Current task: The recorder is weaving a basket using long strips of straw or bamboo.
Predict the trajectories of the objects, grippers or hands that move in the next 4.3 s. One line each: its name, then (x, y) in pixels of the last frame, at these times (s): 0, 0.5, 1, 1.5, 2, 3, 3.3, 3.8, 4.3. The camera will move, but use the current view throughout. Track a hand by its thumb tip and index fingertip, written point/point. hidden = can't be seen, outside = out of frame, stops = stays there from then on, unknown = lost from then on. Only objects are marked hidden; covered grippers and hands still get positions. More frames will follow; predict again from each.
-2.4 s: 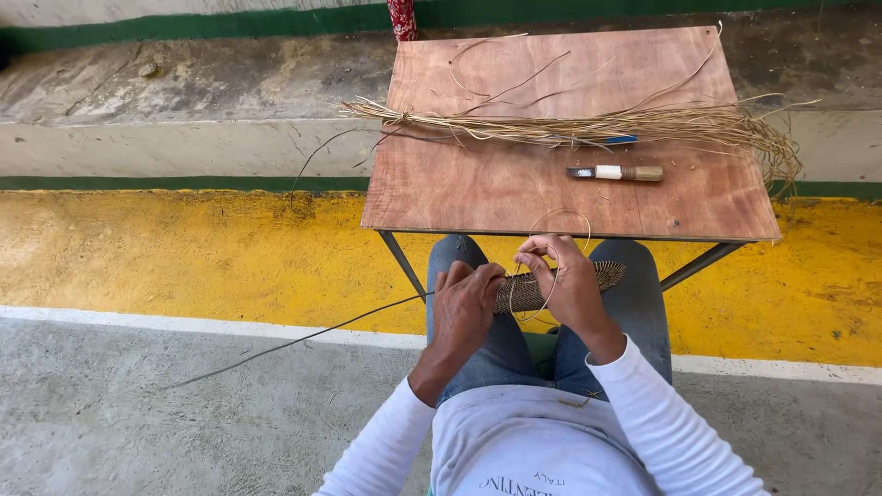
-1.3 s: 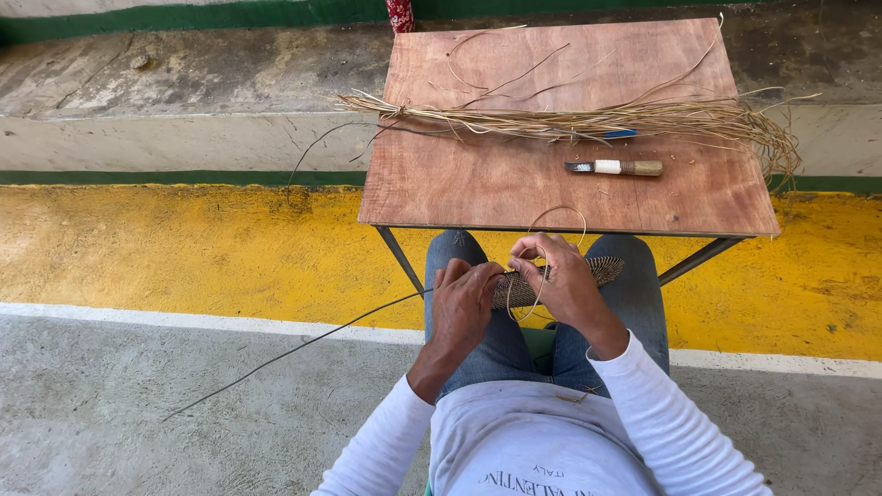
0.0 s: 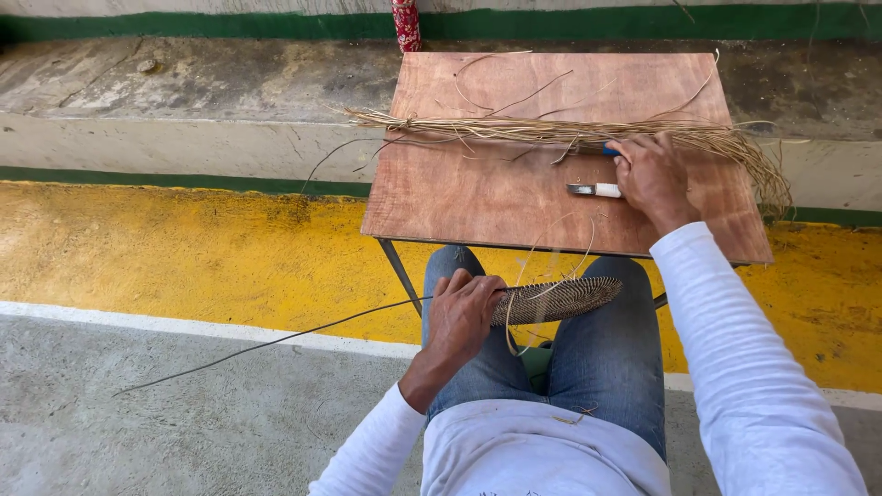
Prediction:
dark woven basket piece: (543, 300) (543, 298) (542, 301) (545, 296) (567, 306) stops
blue-handled awl: (601, 149) (596, 157) (613, 166) (733, 223) (678, 284) (572, 402) (571, 401) (563, 369) (562, 371)
pale straw weaving strip: (509, 320) (512, 336) (504, 325) (518, 317) (567, 375) (588, 329) (601, 307) (634, 312) (602, 300)
left hand: (504, 294)/(501, 288) (503, 292)/(501, 285) (502, 291)/(499, 283) (507, 298)/(503, 291) (539, 327)/(531, 319) (548, 337)/(538, 332) (545, 333)/(533, 324) (548, 340)/(534, 333) (540, 338)/(527, 329)
right hand: (619, 160)/(614, 142) (594, 168)/(599, 140) (599, 178)/(610, 147) (706, 223)/(737, 186) (559, 362)/(552, 340) (565, 367)/(559, 345) (565, 376)/(556, 339) (558, 373)/(552, 342) (550, 378)/(548, 338)

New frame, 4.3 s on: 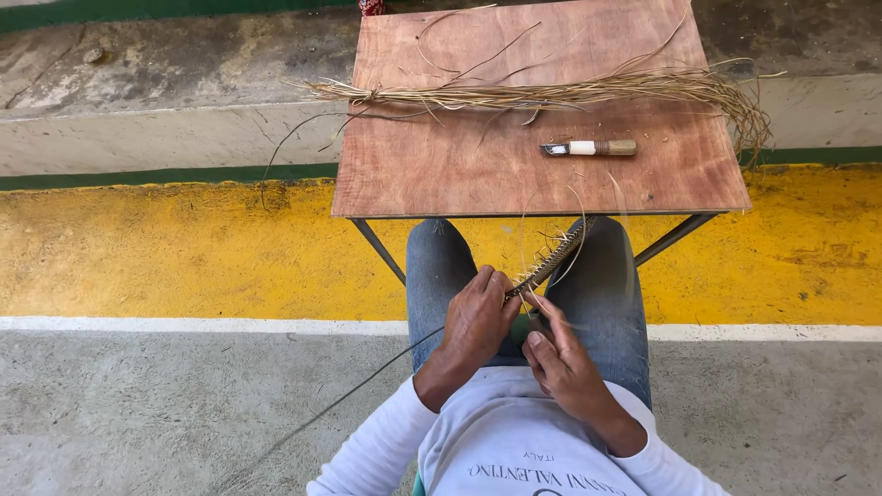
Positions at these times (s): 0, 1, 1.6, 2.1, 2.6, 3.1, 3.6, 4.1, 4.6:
blue-handled awl: (539, 327) (536, 328) (535, 339) (534, 348) (539, 356) (525, 336) stops
pale straw weaving strip: (576, 255) (585, 257) (553, 300) (567, 329) (553, 307) (568, 332) (565, 317) (590, 299) (579, 308)
left hand: (519, 298)/(505, 291) (515, 302)/(502, 293) (513, 299)/(500, 290) (511, 300)/(495, 295) (511, 308)/(499, 303) (509, 311)/(496, 307) (504, 311)/(491, 305) stops
right hand: (530, 336)/(526, 298) (525, 334)/(521, 300) (528, 332)/(519, 298) (527, 324)/(515, 298) (527, 324)/(516, 301) (516, 336)/(511, 306) stops

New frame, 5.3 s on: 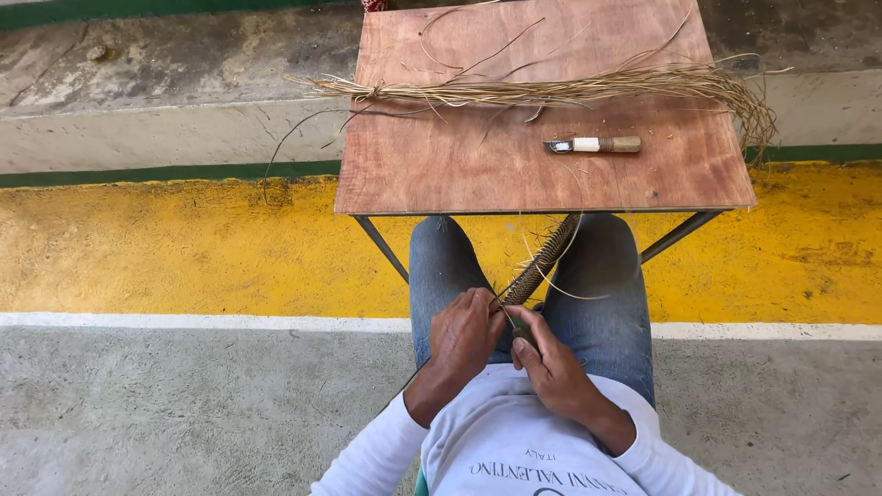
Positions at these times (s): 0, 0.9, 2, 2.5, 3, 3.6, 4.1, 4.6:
dark woven basket piece: (533, 271) (535, 274) (534, 276) (532, 277) (531, 279) (512, 279) (502, 291) (510, 282)
blue-handled awl: (521, 335) (538, 355) (524, 334) (523, 333) (523, 334) (558, 314) (583, 226) (609, 137)
pale straw weaving strip: (575, 295) (582, 285) (615, 283) (621, 260) (607, 261) (592, 241) (604, 238) (646, 366)
left hand: (501, 313)/(489, 306) (510, 310)/(495, 308) (508, 314)/(494, 313) (507, 312)/(492, 310) (507, 314)/(491, 308) (475, 310)/(462, 305) (450, 311)/(438, 303) (451, 300)/(439, 289)
right hand: (516, 343)/(510, 310) (524, 330)/(511, 311) (517, 339)/(512, 310) (518, 340)/(512, 311) (518, 341)/(511, 311) (556, 329)/(554, 298) (590, 137)/(579, 122) (576, 241)/(567, 234)

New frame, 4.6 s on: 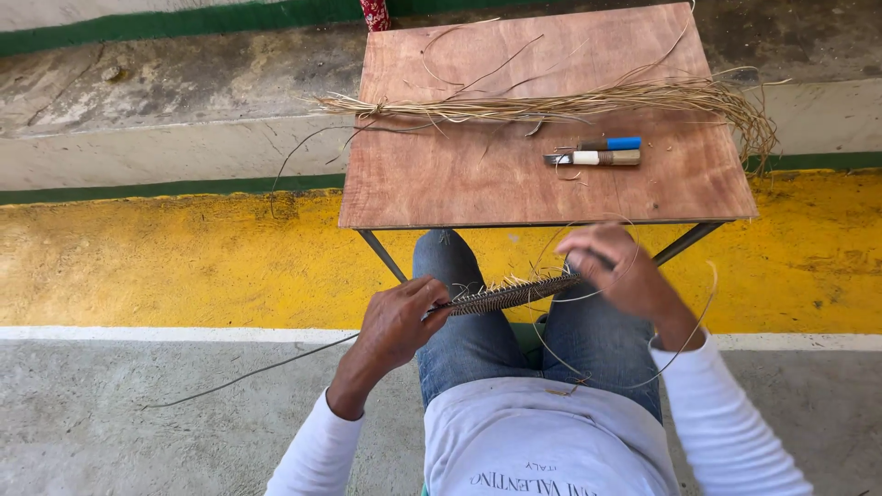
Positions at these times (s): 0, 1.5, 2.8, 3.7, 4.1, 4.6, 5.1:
dark woven basket piece: (510, 295) (502, 295) (511, 276) stops
pale straw weaving strip: (648, 379) (490, 341) (544, 267) (563, 288) (570, 296) (603, 297) (605, 296)
left hand: (451, 313)/(439, 303) (483, 306)/(467, 299) (494, 265)/(488, 263) (492, 269)/(491, 265) (491, 280)/(492, 266) stops
right hand: (575, 253)/(566, 246) (506, 305)/(521, 292) (544, 301)/(545, 296) unknown

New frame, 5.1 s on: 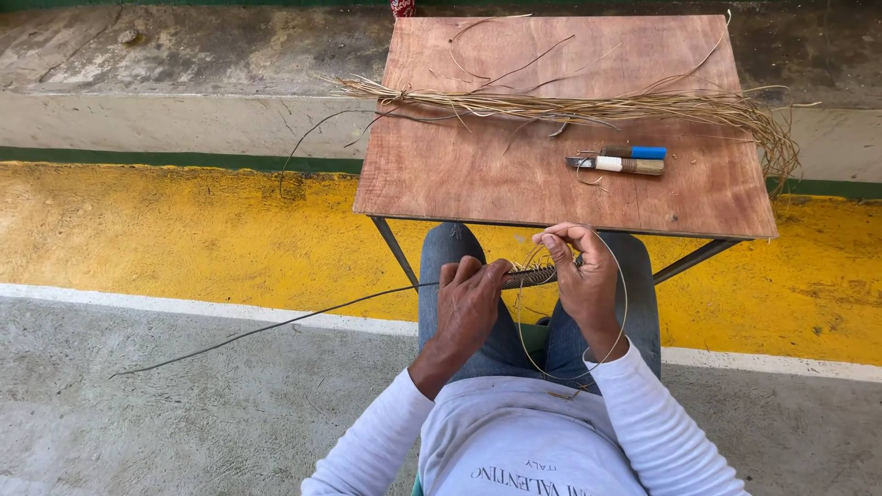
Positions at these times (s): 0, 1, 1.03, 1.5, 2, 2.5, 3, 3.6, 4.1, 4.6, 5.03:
pale straw weaving strip: (624, 303) (623, 302) (620, 302) (541, 355) (580, 294) (511, 302) (474, 288) (564, 187) (537, 171) (546, 187) (553, 193)
left hand: (510, 279)/(508, 267) (505, 281)/(508, 268) (504, 281)/(507, 268) (507, 279)/(508, 270) (503, 269)/(504, 261) (506, 264)/(500, 264) (512, 273)/(503, 271) (505, 261)/(503, 256) (498, 280)/(521, 254) (502, 270)/(518, 244) (505, 267)/(506, 252)
right hand: (546, 237)/(547, 233) (543, 240)/(543, 235) (543, 240)/(543, 234) (523, 257)/(524, 248) (566, 258)/(566, 243) (503, 351)/(491, 330) (486, 334)/(473, 328) (518, 277)/(522, 259) (514, 238)/(516, 232) (513, 270)/(517, 261) (510, 290)/(516, 276)

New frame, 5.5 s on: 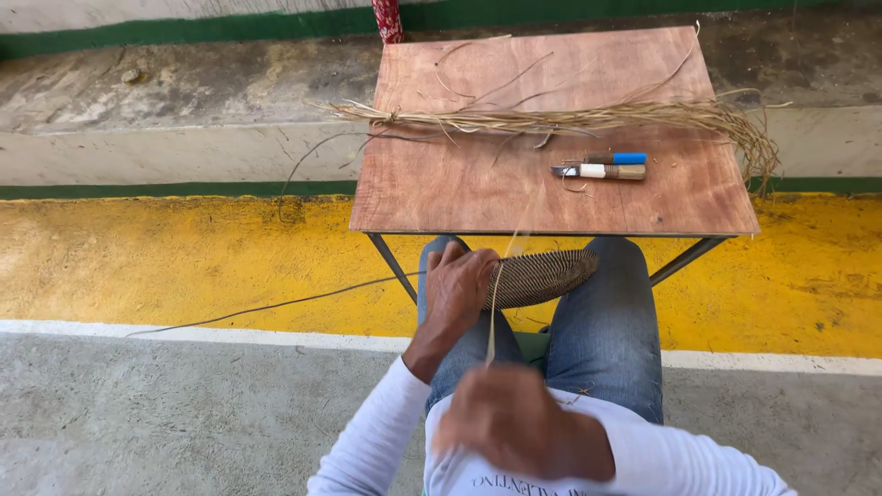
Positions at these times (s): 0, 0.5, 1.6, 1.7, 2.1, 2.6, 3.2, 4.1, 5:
pale straw weaving strip: (492, 317) (554, 277) (494, 298) (511, 255) (497, 266) (542, 269) (553, 250) (516, 243) (506, 249)
right hand: (452, 422)/(449, 411) (511, 246)/(514, 238) (520, 286)/(533, 267) (523, 284)/(542, 260) (503, 311)/(503, 302) (507, 291)/(509, 262) (527, 239)/(520, 222) (520, 260)/(524, 232) (485, 320)/(486, 308)

